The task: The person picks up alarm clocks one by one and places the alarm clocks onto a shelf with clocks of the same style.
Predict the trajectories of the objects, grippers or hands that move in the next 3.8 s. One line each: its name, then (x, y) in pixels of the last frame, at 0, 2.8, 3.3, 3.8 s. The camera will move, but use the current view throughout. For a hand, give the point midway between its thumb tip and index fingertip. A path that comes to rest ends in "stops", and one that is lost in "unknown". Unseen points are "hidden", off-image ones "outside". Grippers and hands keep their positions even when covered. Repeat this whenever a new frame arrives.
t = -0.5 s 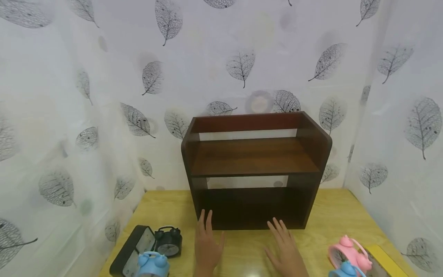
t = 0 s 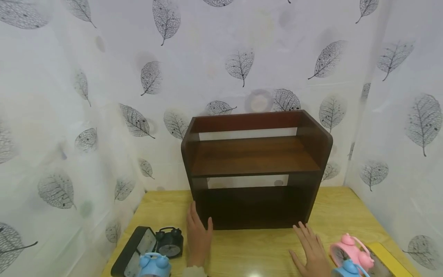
left hand: (202, 210) (196, 199) stops
right hand: (293, 238) (361, 251) (349, 253) (346, 262)

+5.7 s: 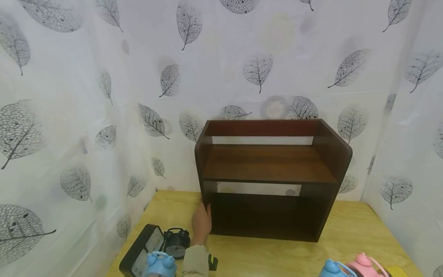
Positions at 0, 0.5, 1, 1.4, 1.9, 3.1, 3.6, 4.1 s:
blue twin-bell alarm clock: (336, 272) (336, 272) (336, 274) (334, 275) (331, 274) hidden (334, 261) (328, 251)

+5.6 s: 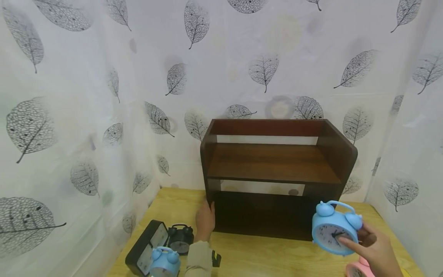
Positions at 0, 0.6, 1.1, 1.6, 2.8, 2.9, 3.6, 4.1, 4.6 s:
blue twin-bell alarm clock: (334, 231) (331, 219) (330, 208) (325, 196) (284, 158) (279, 157) (259, 150) (246, 146) (233, 147)
right hand: (341, 229) (339, 220) (339, 208) (333, 194) (289, 156) (284, 155) (263, 146) (251, 143) (239, 143)

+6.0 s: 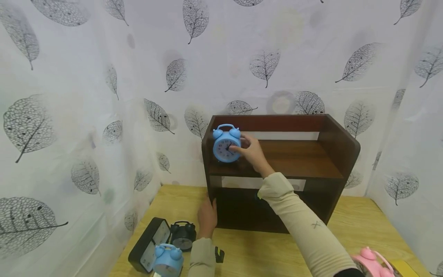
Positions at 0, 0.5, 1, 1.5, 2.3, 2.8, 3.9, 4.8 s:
right hand: (232, 140) (231, 143) (231, 143) (230, 143) (231, 144) (236, 140) (305, 186) (351, 227)

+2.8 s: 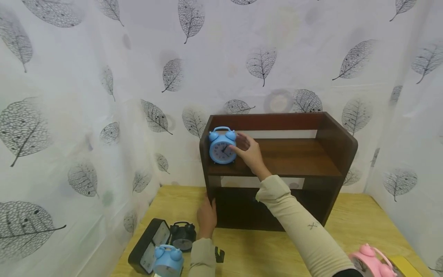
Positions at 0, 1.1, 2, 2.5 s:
right hand: (233, 140) (303, 184) (349, 224) (362, 237)

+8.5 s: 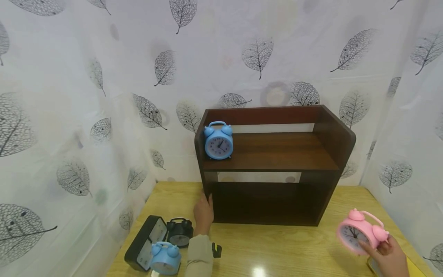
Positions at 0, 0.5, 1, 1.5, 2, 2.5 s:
pink twin-bell alarm clock: (360, 234) (365, 212) (346, 181) (308, 153) (284, 140) (268, 131)
right hand: (367, 236) (374, 212) (357, 179) (319, 149) (294, 134) (278, 124)

